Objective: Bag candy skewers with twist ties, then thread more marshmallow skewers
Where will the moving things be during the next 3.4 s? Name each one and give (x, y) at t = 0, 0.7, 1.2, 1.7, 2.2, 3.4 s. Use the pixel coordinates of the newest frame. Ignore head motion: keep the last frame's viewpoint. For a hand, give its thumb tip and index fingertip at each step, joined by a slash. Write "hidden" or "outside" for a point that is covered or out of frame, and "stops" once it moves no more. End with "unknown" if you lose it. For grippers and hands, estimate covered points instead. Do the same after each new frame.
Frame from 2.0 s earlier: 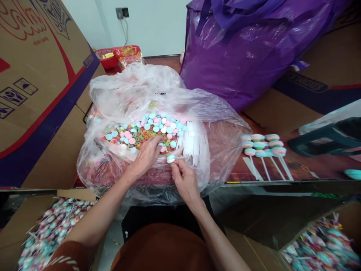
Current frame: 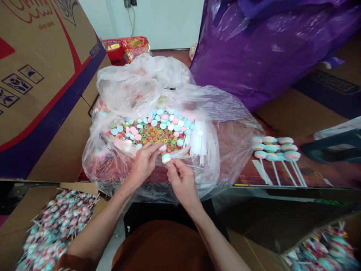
white skewer stick with marshmallows: (166, 158) (170, 158) (172, 159) (169, 161) (173, 156) (187, 155)
pink and white marshmallow: (163, 148) (166, 149) (167, 150) (164, 153) (169, 150) (186, 147)
small yellow-orange candy ring: hidden hidden (162, 139) (160, 146) (166, 145) (185, 140)
left hand: (159, 150)/(166, 144) (163, 139)/(169, 139) (167, 141)/(161, 139) (164, 143)/(157, 141) (171, 143)/(163, 140) (178, 128)/(181, 126)

